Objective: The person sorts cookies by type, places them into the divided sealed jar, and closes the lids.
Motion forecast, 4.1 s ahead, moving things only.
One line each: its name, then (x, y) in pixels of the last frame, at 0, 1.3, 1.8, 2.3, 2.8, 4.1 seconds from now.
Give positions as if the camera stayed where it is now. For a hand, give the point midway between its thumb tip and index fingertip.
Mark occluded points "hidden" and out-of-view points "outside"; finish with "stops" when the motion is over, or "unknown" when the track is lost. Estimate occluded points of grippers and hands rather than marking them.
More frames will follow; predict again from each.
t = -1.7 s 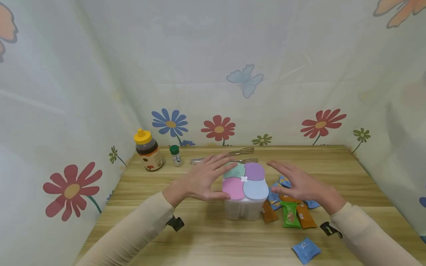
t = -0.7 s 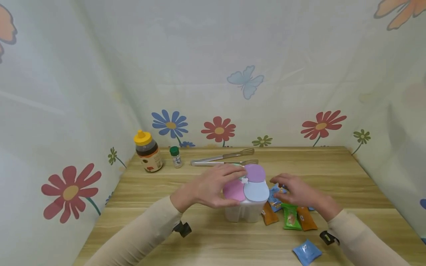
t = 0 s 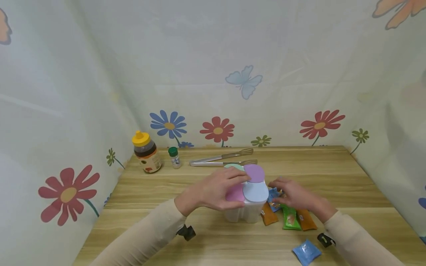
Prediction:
blue cookie packet: (274, 202) (273, 201) (274, 200) (275, 199) (276, 198) (280, 192)
left hand: (242, 191) (248, 197) (249, 197) (248, 197) (249, 197) (249, 192)
right hand: (264, 193) (264, 196) (264, 198) (266, 197) (267, 196) (276, 190)

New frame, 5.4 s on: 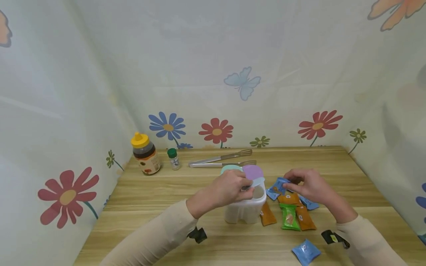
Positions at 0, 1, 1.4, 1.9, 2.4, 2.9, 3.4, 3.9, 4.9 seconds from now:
light blue flip lid of the divided jar: (256, 183) (254, 179) (253, 177) (251, 176) stops
blue cookie packet: (282, 185) (280, 181) (275, 180) (268, 182) (263, 183) (258, 187) (256, 191) (254, 192) hidden
right hand: (278, 183) (277, 179) (273, 179) (267, 182) (265, 181) (259, 185) (255, 189) (255, 191) (258, 192)

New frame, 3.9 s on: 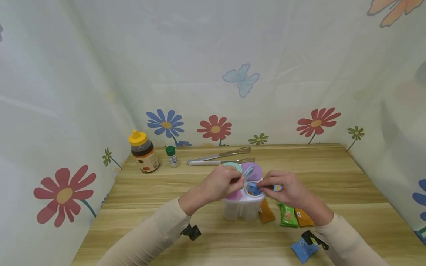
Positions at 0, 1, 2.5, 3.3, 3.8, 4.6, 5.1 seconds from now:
right hand: (254, 188) (257, 190) (267, 178) (268, 182) (267, 184) (270, 184) (271, 183)

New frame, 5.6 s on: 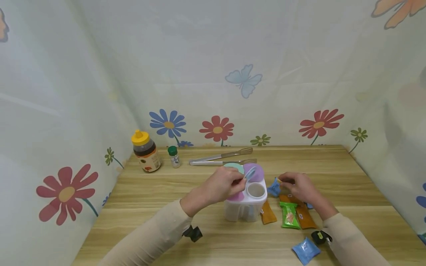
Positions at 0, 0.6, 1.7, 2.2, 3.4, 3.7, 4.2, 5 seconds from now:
blue cookie packet: (274, 188) (274, 183) (275, 180) (269, 180) (258, 188) (256, 192) stops
right hand: (274, 181) (273, 177) (275, 174) (269, 175) (256, 183) (256, 185) (259, 181) (267, 172)

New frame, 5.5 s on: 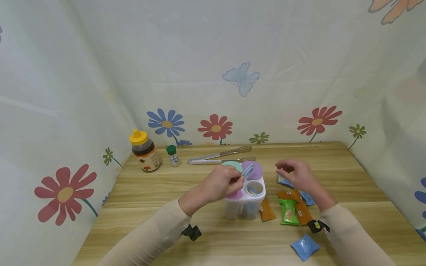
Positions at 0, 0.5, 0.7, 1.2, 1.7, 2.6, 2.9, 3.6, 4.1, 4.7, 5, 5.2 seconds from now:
blue cookie packet: (284, 180) (284, 180) (284, 180) (284, 180) (283, 180) (283, 179) (284, 178) (285, 179) (284, 176) (282, 173) stops
right hand: (271, 168) (275, 171) (276, 172) (276, 174) (277, 176) (277, 173) (277, 174) (280, 173) (282, 173) (281, 171) stops

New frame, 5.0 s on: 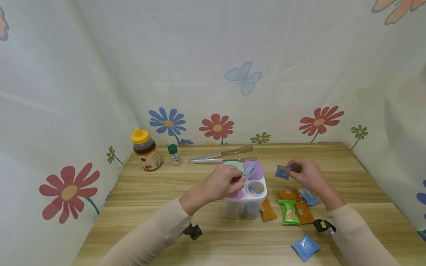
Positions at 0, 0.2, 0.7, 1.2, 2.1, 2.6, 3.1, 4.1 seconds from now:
blue cookie packet: (282, 172) (282, 171) (281, 170) (280, 169) (276, 170) (271, 172) (266, 175) (257, 180)
right hand: (281, 170) (280, 169) (279, 168) (278, 166) (274, 166) (270, 169) (264, 171) (256, 175)

